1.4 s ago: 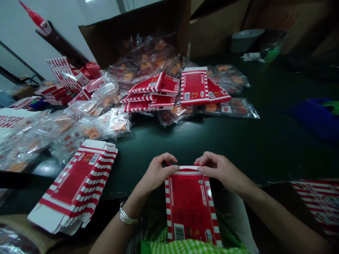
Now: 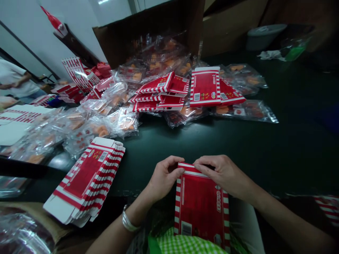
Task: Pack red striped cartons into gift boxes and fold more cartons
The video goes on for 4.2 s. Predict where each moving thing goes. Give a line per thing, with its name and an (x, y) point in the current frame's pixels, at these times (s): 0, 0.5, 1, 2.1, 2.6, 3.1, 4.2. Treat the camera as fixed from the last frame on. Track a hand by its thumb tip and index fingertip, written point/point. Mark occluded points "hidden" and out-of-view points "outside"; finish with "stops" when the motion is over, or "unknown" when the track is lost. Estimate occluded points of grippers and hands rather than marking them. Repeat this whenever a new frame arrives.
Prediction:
red striped carton: (202, 205) (201, 200) (199, 180) (204, 185) (203, 182) (207, 199) (215, 149)
blue tape dispenser: outside outside outside (261, 116) (259, 114) stops
left hand: (184, 167)/(186, 161) (181, 163)/(178, 167) (186, 158)/(183, 164) (192, 155)/(189, 162) (192, 155)/(189, 162) (194, 159)/(188, 158) (221, 176)/(245, 183)
right hand: (195, 164)/(194, 173) (209, 169)/(200, 167) outside (276, 105)/(273, 108) (284, 119)/(280, 121) (276, 122)/(276, 126) (268, 170)/(259, 183)

